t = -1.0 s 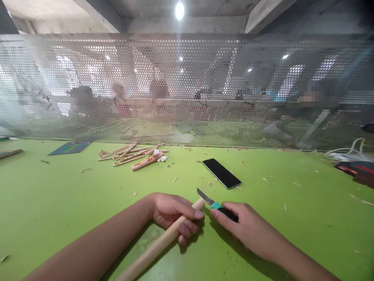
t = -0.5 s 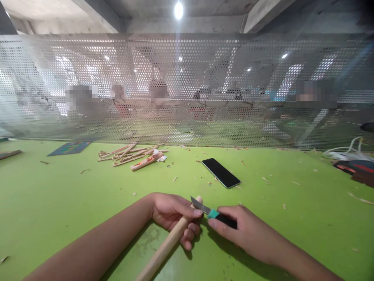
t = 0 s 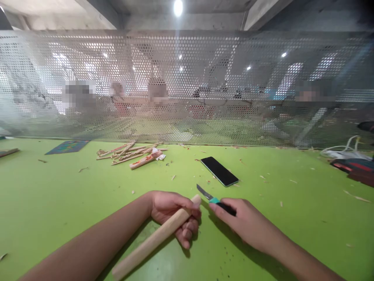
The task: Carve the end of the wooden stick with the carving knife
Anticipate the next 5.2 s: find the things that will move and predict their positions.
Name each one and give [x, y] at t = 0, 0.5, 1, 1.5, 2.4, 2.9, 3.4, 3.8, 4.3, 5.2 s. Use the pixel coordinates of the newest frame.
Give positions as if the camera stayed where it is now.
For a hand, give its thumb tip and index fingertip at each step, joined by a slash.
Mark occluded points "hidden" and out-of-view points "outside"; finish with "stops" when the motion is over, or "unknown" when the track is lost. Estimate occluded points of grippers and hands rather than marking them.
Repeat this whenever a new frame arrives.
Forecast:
thick pale wooden stick: [158, 237] [176, 242] [177, 241] [176, 241] [175, 242] [175, 242] [171, 246] [169, 244] stops
black and teal carving knife: [216, 202] [214, 207] [213, 209] [213, 208] [213, 208] [213, 207] [219, 198] [219, 198] [213, 213] [221, 240]
left hand: [200, 207]/[193, 218] [196, 216]/[195, 221] [196, 219]/[194, 220] [196, 218]/[196, 217] [196, 217]/[196, 217] [196, 217]/[196, 218] [193, 225]/[193, 223] [193, 220]/[195, 217] [198, 211]/[199, 223] [193, 206]/[192, 230]
right hand: [208, 205]/[216, 218] [207, 211]/[217, 224] [206, 213]/[220, 226] [207, 212]/[218, 225] [207, 211]/[222, 226] [207, 211]/[222, 227] [212, 198]/[220, 212] [210, 200]/[217, 213] [205, 219]/[214, 229] unknown

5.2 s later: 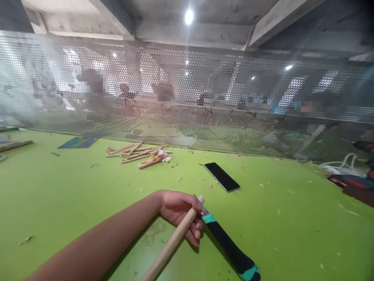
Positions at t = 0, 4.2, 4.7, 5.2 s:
black and teal carving knife: [222, 238] [217, 234] [215, 231] [218, 234]

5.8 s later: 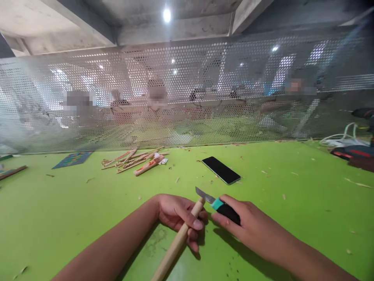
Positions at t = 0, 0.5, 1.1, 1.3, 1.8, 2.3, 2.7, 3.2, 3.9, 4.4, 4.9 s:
thick pale wooden stick: [178, 242] [178, 239] [177, 241] [172, 241] [166, 232] [168, 234] [168, 232] [170, 233] [172, 235] [166, 233] [167, 235]
black and teal carving knife: [221, 207] [218, 218] [222, 200] [220, 206] [215, 209] [221, 194] [217, 206] [214, 207] [218, 200] [217, 203] [218, 204]
left hand: [200, 229]/[199, 220] [197, 215]/[199, 225] [197, 217]/[197, 218] [200, 220]/[197, 217] [208, 211]/[199, 218] [214, 209]/[197, 213] [211, 214]/[201, 217] [215, 213]/[199, 214] [212, 214]/[198, 216] [205, 214]/[195, 214] [206, 213]/[197, 215]
right hand: [213, 213]/[223, 219] [211, 226]/[221, 235] [216, 202]/[224, 212] [212, 211]/[221, 220] [208, 214]/[219, 223] [217, 196]/[220, 206] [210, 212]/[218, 221] [208, 214]/[216, 218] [212, 205]/[221, 215] [211, 209]/[219, 218] [211, 209]/[220, 218]

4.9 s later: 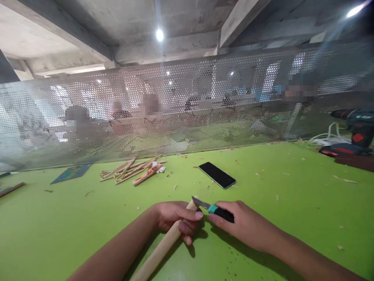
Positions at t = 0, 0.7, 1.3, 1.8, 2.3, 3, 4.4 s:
left hand: [202, 218]/[195, 221] [204, 218]/[198, 222] [204, 217]/[199, 222] [204, 217]/[203, 224] [203, 215]/[200, 222] [203, 214]/[196, 221] [202, 212]/[194, 219]

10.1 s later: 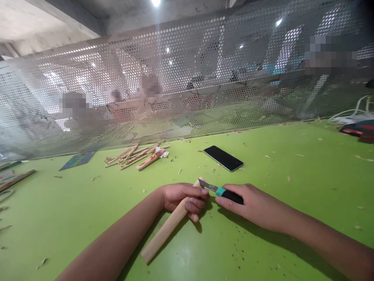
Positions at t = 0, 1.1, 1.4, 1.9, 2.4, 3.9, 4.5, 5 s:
left hand: [209, 191]/[200, 197] [208, 192]/[200, 197] [208, 192]/[200, 197] [208, 192]/[200, 197] [207, 191]/[200, 197] [207, 190]/[200, 197] [211, 199]/[203, 201] [213, 199]/[204, 205]

